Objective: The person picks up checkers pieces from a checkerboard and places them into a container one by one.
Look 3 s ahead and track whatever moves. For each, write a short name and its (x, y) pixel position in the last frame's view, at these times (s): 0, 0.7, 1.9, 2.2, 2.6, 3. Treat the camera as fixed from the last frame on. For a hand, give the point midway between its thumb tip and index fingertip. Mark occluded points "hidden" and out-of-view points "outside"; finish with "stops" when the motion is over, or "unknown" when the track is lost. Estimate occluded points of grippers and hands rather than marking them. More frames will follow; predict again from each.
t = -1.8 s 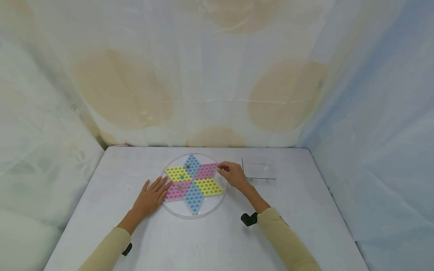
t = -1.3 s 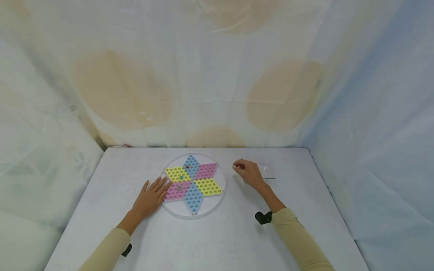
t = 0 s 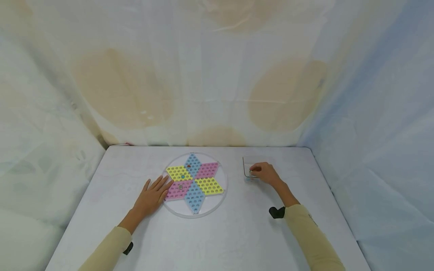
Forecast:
right hand: (254, 172) (253, 173) (253, 169) (246, 167) (237, 167) (224, 171)

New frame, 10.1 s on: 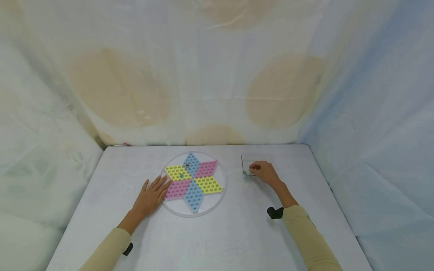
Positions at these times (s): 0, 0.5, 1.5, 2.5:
right hand: (254, 170) (253, 171) (252, 169) (234, 162)

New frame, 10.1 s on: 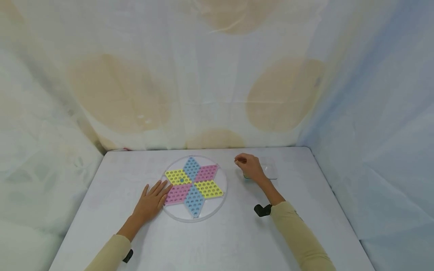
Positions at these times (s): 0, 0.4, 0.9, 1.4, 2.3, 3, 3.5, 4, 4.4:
dark red glass marble: hidden (247, 163) (250, 167) (249, 169) (247, 173) stops

